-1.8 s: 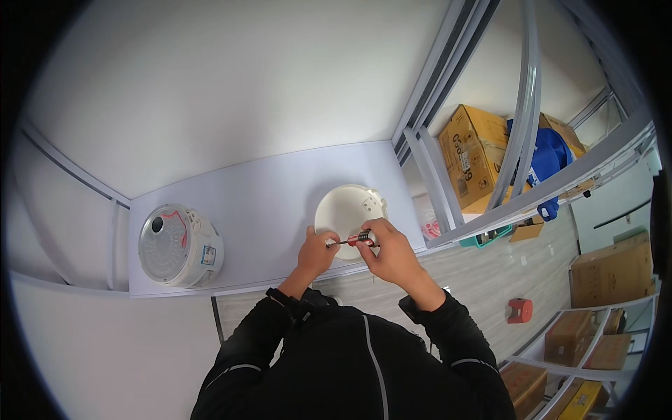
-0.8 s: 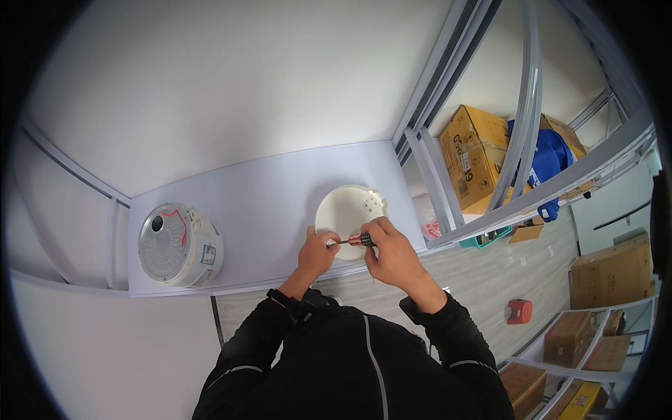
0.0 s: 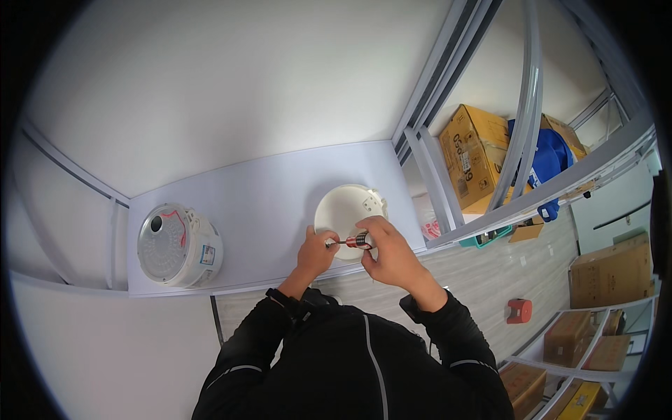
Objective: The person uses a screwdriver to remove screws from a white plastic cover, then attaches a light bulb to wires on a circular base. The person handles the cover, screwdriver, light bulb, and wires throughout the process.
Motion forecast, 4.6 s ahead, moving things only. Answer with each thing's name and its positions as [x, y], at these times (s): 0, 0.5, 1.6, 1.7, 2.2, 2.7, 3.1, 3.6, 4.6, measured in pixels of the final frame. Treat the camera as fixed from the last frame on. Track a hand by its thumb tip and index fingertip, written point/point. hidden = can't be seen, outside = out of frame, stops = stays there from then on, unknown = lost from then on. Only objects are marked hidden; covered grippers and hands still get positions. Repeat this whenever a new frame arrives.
red and black screwdriver: [354, 243] [352, 243] [363, 241] [369, 242] [365, 239] [360, 239] [357, 242] [352, 239] [351, 240]
right hand: [363, 250]/[359, 229] [361, 254]/[358, 235] [374, 247]/[376, 232] [378, 245]/[382, 229] [375, 245]/[380, 229] [368, 246]/[372, 232] [365, 252]/[365, 239] [355, 249]/[355, 233] [354, 248]/[351, 227]

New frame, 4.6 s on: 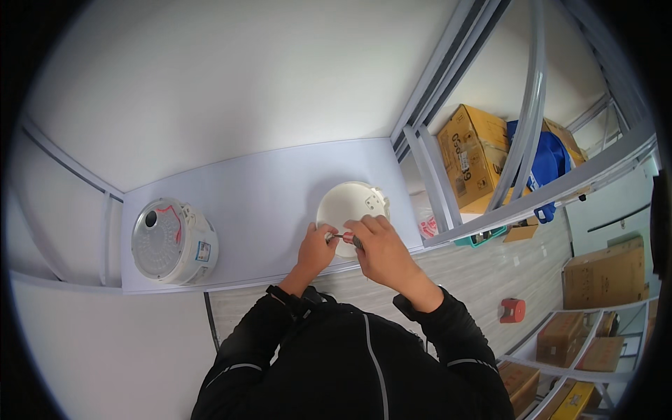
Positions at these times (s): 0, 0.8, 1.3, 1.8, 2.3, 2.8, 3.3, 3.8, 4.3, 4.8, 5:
red and black screwdriver: [350, 237] [349, 234] [348, 236] [347, 237] [373, 240] [400, 234] [408, 237] [398, 246] [396, 245] stops
left hand: [336, 239]/[334, 232] [336, 240]/[335, 234] [336, 240]/[333, 234] [332, 240]/[329, 235] [338, 247]/[337, 243] [341, 253]/[342, 249] [324, 250]/[333, 238] [358, 247]/[357, 237] [362, 245]/[360, 243] stops
right hand: [352, 246]/[350, 224] [355, 243]/[354, 219] [357, 245]/[349, 223] [360, 248]/[351, 226] [384, 245]/[390, 222] [411, 238]/[423, 221] [414, 243]/[426, 228] [403, 251]/[412, 238] [400, 254]/[409, 240] [396, 251]/[405, 235] [397, 249]/[406, 233]

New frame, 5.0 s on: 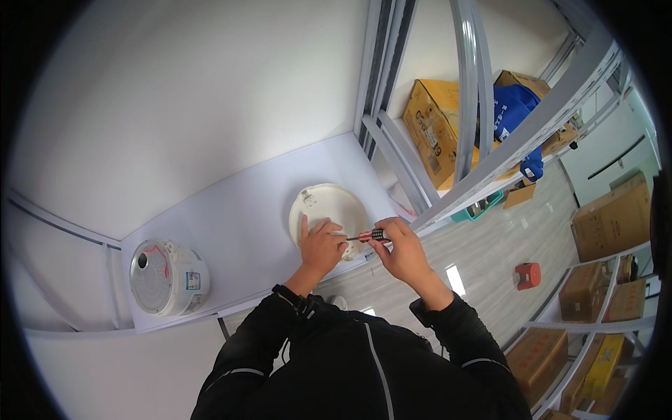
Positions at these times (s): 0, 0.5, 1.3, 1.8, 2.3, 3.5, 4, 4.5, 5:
red and black screwdriver: [368, 236] [366, 235] [357, 234] [356, 238] [352, 238] [332, 227] [324, 231] [334, 227] [332, 223]
round white plastic cover: [328, 220] [329, 221] [328, 220] [329, 219] [329, 219] [314, 214] stops
left hand: [344, 244]/[345, 242] [344, 245]/[345, 243] [343, 244]/[342, 242] [344, 244]/[342, 242] [342, 246]/[340, 244] [328, 242]/[324, 237] [326, 239]/[323, 237] [327, 236]/[324, 235] [323, 233]/[320, 233]
right hand: [373, 243]/[377, 225] [372, 242]/[374, 225] [370, 244]/[369, 228] [364, 245]/[367, 231] [353, 242]/[350, 227] [333, 235]/[336, 222] [324, 237]/[325, 219] [328, 231]/[339, 206] [324, 226]/[334, 201]

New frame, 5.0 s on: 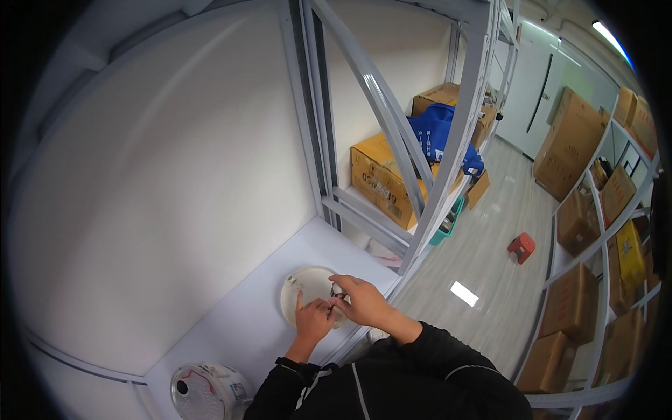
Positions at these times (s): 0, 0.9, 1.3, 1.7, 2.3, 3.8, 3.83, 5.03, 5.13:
left hand: [331, 309]/[329, 310] [318, 321]/[317, 322] [316, 326]/[315, 324] [337, 333]/[328, 316] [337, 326]/[334, 309] stops
right hand: [332, 302]/[332, 279] [327, 292]/[332, 272] [327, 281]/[333, 260] [326, 303]/[326, 281] [340, 299]/[342, 280] [351, 310]/[350, 296] [348, 308]/[347, 294] [344, 309]/[335, 293] [344, 311]/[335, 294]

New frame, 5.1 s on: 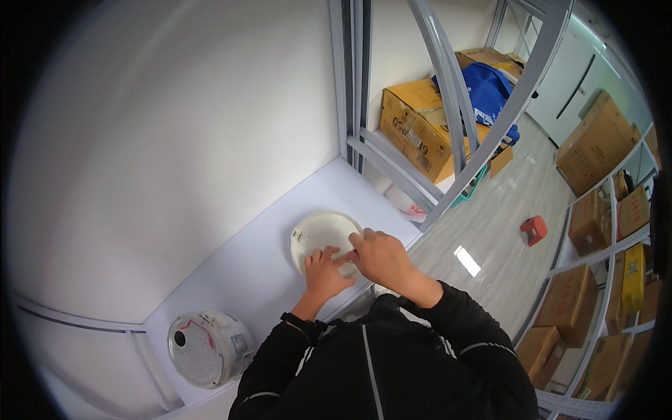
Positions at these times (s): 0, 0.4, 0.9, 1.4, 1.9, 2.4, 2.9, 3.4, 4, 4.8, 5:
left hand: [353, 278]/[347, 263] [351, 278]/[349, 260] [351, 278]/[349, 262] [350, 278]/[349, 260] [353, 276]/[348, 260] [348, 263]/[348, 259] [351, 262]/[349, 259] [352, 259]/[352, 256] stops
right hand: [361, 263]/[354, 243] [360, 261]/[356, 244] [352, 262]/[349, 245] [361, 259]/[358, 237] [356, 260]/[354, 233] [360, 255]/[360, 229] [360, 250]/[357, 228] [358, 254]/[354, 233] [361, 249]/[362, 230] [358, 255]/[353, 235] [363, 246]/[360, 226]

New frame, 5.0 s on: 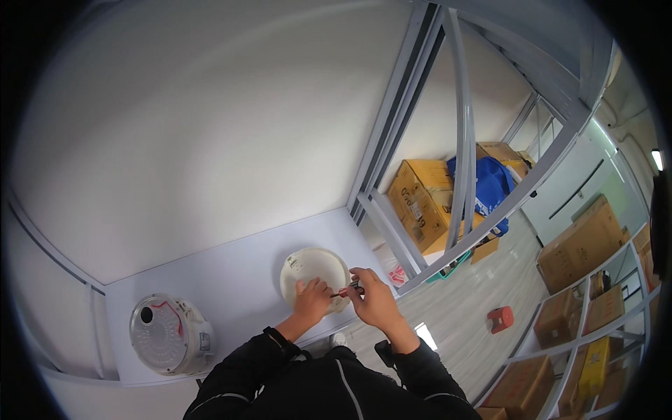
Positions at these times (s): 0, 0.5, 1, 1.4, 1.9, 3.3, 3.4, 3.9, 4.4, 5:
red and black screwdriver: [350, 290] [360, 282] [374, 292] [336, 311] [333, 313] [336, 294] [338, 294] [339, 299] [339, 300] [372, 313]
small round cream cap: hidden hidden hidden [315, 300] [312, 303] [304, 290] [304, 290] [292, 278] [322, 294] [354, 296]
left hand: [330, 298]/[328, 296] [322, 306]/[324, 297] [314, 309]/[322, 296] [317, 310]/[316, 294] [318, 309]/[313, 295] [310, 294]/[301, 282] [310, 296]/[300, 282] [300, 285]/[292, 271] [323, 305]/[327, 284] [299, 290]/[300, 285]
right hand: [349, 290]/[352, 271] [361, 281]/[372, 261] [367, 282]/[369, 271] [336, 318]/[330, 305] [332, 318]/[328, 307] [327, 296]/[327, 286] [329, 296]/[329, 286] [329, 302]/[330, 292] [328, 301]/[329, 290] [357, 297]/[361, 291]

